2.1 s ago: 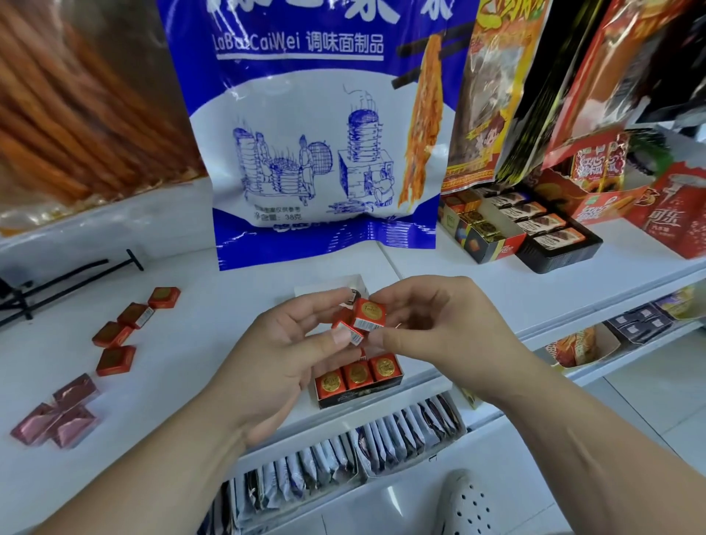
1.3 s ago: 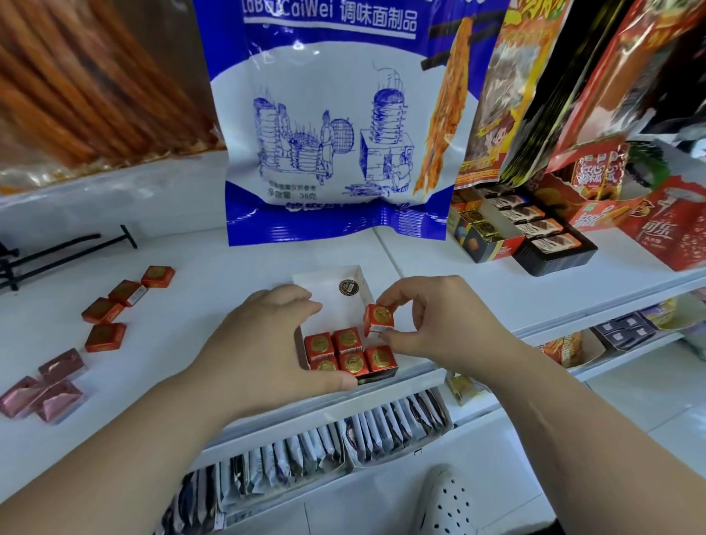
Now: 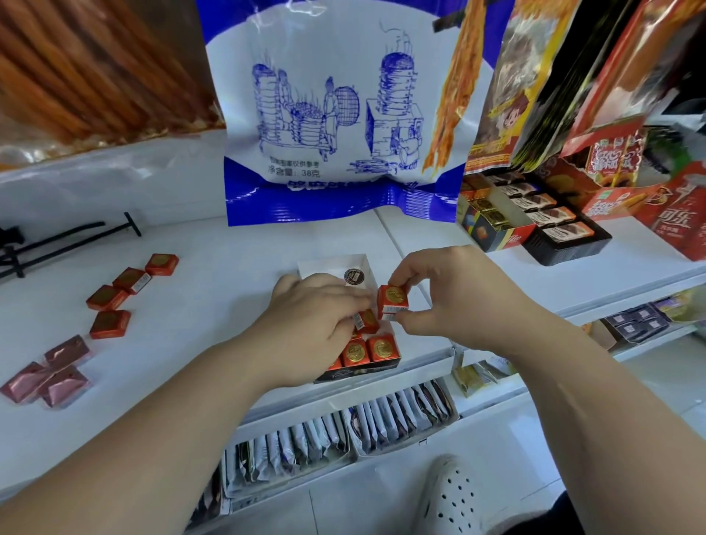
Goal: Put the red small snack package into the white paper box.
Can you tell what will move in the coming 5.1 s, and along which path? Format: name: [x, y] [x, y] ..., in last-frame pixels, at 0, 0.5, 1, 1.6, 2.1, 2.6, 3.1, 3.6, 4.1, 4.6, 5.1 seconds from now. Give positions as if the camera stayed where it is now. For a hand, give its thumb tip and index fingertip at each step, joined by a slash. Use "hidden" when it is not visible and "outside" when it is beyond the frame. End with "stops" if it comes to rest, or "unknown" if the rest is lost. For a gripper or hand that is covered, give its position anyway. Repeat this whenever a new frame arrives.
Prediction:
white paper box: [345, 314] [345, 314] [345, 314] [346, 314] [347, 310] [334, 298] stops
small red snack package: [393, 297] [393, 309] [374, 305] [373, 318] [378, 313] stops
small red snack package: [389, 311] [390, 323] [373, 318] hidden hidden hidden hidden hidden hidden hidden hidden
small red snack package: [107, 298] [107, 298] [107, 298] [107, 298] [107, 298] [107, 298] [137, 316] [167, 335] [199, 354] [218, 396] [226, 386]
small red snack package: [110, 323] [110, 323] [110, 323] [110, 323] [110, 323] [110, 323] [110, 323] [115, 320] [239, 379] [259, 388] [271, 381]
left hand: [355, 308]/[380, 295] [376, 319]/[376, 310] [367, 327]/[355, 321] [357, 390]/[353, 316] [359, 375]/[353, 283] [218, 353]/[206, 287] [106, 342]/[113, 299] [112, 335]/[111, 317] [174, 360]/[199, 312] [223, 422]/[225, 366] [244, 415]/[233, 358]
right hand: [392, 315]/[390, 293] [392, 330]/[389, 306] [367, 328]/[367, 294] [382, 329]/[363, 298] [383, 367]/[367, 306] [321, 331]/[326, 286] [183, 312]/[125, 279] [133, 320]/[107, 291] [226, 398]/[222, 339] [246, 420]/[263, 362] [253, 404]/[272, 356]

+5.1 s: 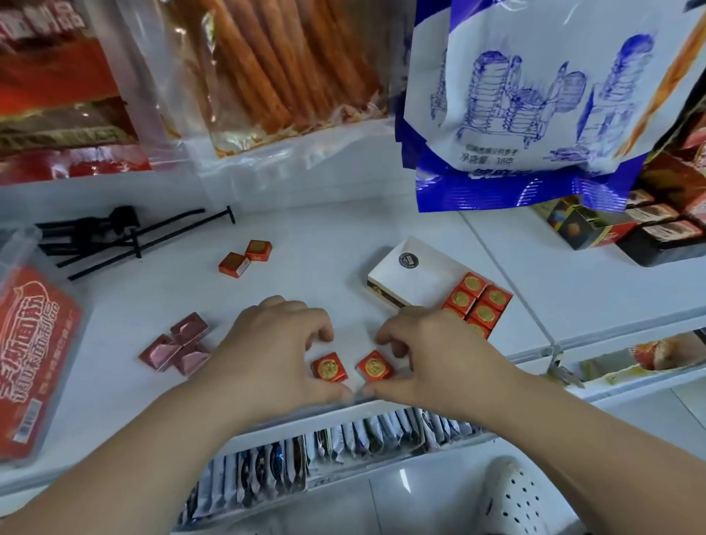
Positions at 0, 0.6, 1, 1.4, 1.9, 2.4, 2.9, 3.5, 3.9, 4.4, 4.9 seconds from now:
white paper box: [436, 287] [436, 287] [436, 287] [437, 290] [468, 319] stops
small red snack package: [258, 249] [258, 249] [258, 249] [258, 249] [258, 249] [258, 249] [258, 249] [258, 249] [258, 249] [283, 282] [349, 363]
small red snack package: [234, 264] [234, 264] [234, 264] [234, 264] [234, 264] [234, 264] [234, 264] [242, 284] [248, 298] [261, 320] [300, 372]
small red snack package: [329, 368] [345, 363] [387, 330] [479, 289] [463, 315] hidden hidden hidden hidden hidden hidden
small red snack package: [375, 367] [376, 354] [403, 326] [490, 275] [469, 300] [443, 309] stops
left hand: [357, 397]/[338, 342] [348, 385]/[346, 355] [399, 355]/[393, 333] [468, 335]/[437, 293] [461, 391]/[436, 330] [460, 387]/[428, 275] [464, 392]/[430, 267] [258, 278]/[248, 243] [248, 296]/[261, 296] [271, 323]/[265, 317] [307, 400]/[312, 351]
right hand: [363, 388]/[373, 343] [376, 372]/[373, 345] [403, 347]/[398, 318] [484, 294]/[486, 272] [474, 318]/[467, 290] [460, 305]/[438, 287] [457, 353]/[459, 326] [372, 310]/[353, 283] [278, 291]/[259, 245] [307, 307]/[275, 281] [364, 371]/[359, 335]

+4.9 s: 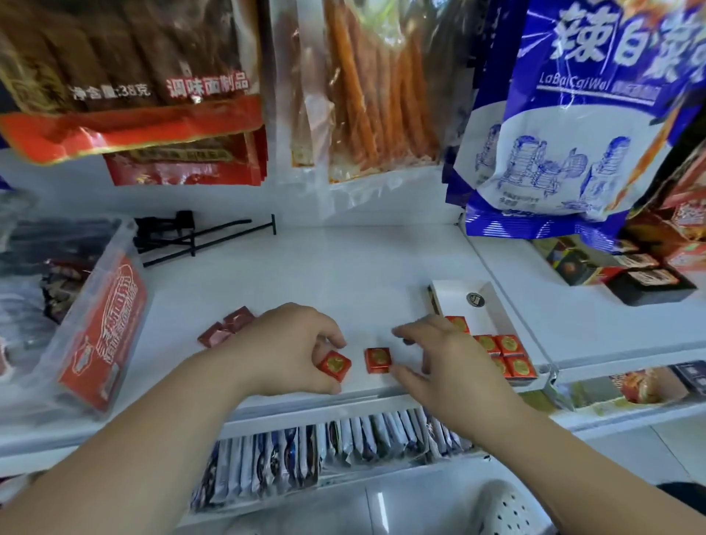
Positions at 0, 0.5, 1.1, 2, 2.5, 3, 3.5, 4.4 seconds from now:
small red snack package: [378, 360] [374, 362] [376, 361] [465, 316] [517, 313] [496, 303] [477, 317] [477, 317]
small red snack package: [334, 365] [345, 362] [345, 355] [450, 319] [508, 321] [493, 316] hidden hidden
left hand: [343, 387]/[346, 348] [346, 374]/[355, 347] [357, 384]/[351, 338] [460, 337]/[462, 279] [511, 335]/[510, 286] [497, 374]/[454, 291] [490, 394]/[454, 292] [492, 380]/[452, 286]
right hand: [391, 367]/[387, 337] [380, 373]/[364, 343] [366, 377]/[375, 333] [462, 336]/[467, 311] [517, 338]/[522, 312] [499, 321]/[499, 299] [497, 329]/[479, 307] [499, 309]/[483, 310]

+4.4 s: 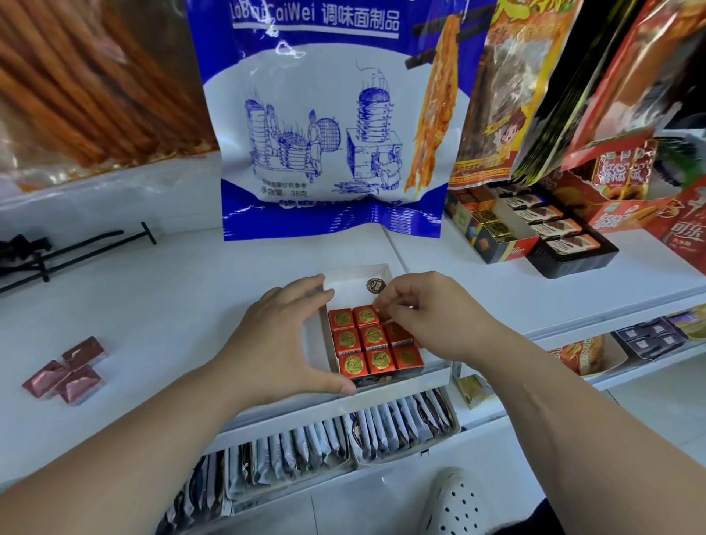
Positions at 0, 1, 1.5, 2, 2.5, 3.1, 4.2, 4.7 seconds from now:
white paper box: [368, 327] [338, 332] [338, 332] [338, 332] [338, 332] [338, 332] [338, 332] [369, 324]
small pink snack package: [45, 378] [48, 376] [53, 369] [152, 378] [187, 382] [187, 375] [288, 311] [336, 315]
small pink snack package: [78, 385] [78, 385] [110, 383] [229, 389] [222, 384] [225, 378] [298, 305] [390, 301]
left hand: [361, 394]/[337, 283] [55, 383]/[39, 343] [54, 385]/[55, 362] [139, 376]/[156, 355] [189, 376]/[192, 362] [197, 401]/[186, 361] [292, 333]/[297, 300] [385, 337]/[378, 277]
right hand: [393, 303]/[374, 306] [79, 413]/[65, 375] [88, 393]/[108, 386] [222, 364]/[244, 388] [212, 372]/[219, 346] [202, 403]/[239, 358] [292, 321]/[291, 295] [390, 304]/[394, 269]

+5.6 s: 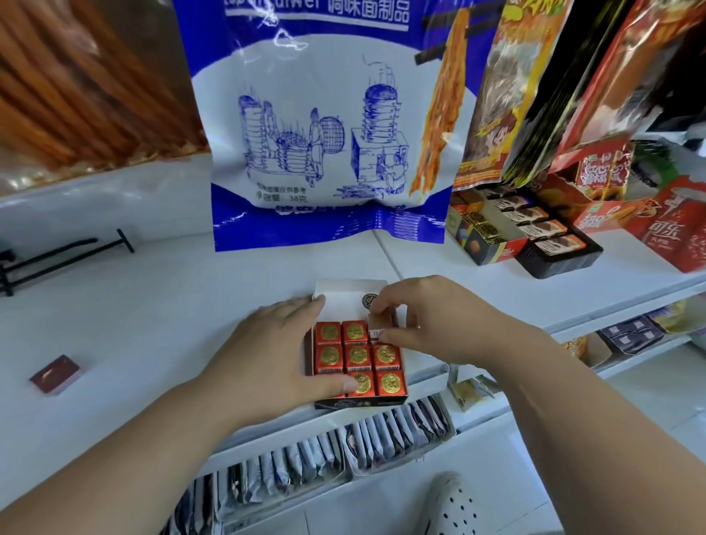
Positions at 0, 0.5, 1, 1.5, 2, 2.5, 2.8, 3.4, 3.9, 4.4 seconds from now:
small pink snack package: [55, 374] [55, 374] [55, 374] [63, 374] [71, 375] [233, 358] [312, 344] [360, 300] [370, 295] [374, 305]
left hand: [360, 386]/[328, 287] [338, 420]/[322, 301] [339, 416]/[327, 295] [183, 338]/[178, 297] [83, 382]/[90, 349] [228, 349]/[250, 346] [300, 332]/[319, 315] [361, 306]/[350, 294] [349, 350]/[332, 307] [362, 412]/[333, 301]
right hand: [376, 332]/[369, 316] [389, 417]/[364, 313] [396, 414]/[364, 315] [315, 382]/[335, 304] [216, 415]/[230, 344] [248, 386]/[230, 329] [313, 372]/[300, 311] [358, 318]/[359, 289] [372, 296]/[362, 284] [398, 305]/[368, 300]

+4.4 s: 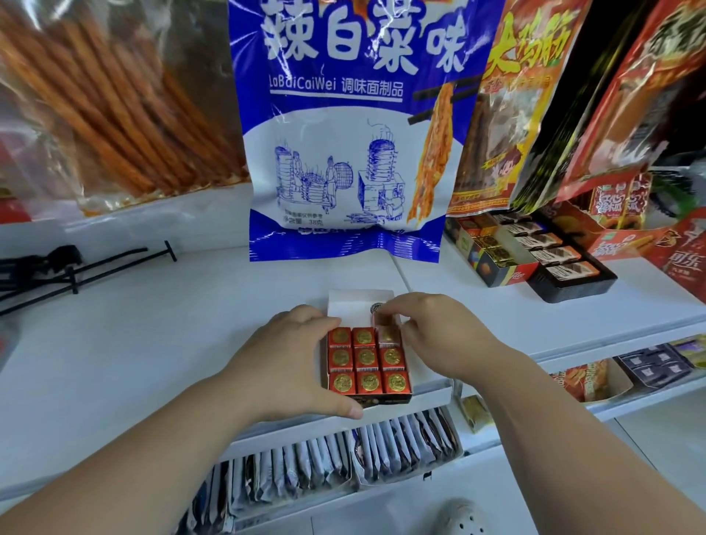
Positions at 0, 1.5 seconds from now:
white paper box: [367, 346] [448, 284]
small pink snack package: [384, 318] [450, 263]
left hand: [366, 413]/[346, 312] [442, 319]/[429, 294]
right hand: [406, 319]/[379, 313] [501, 303]/[508, 285]

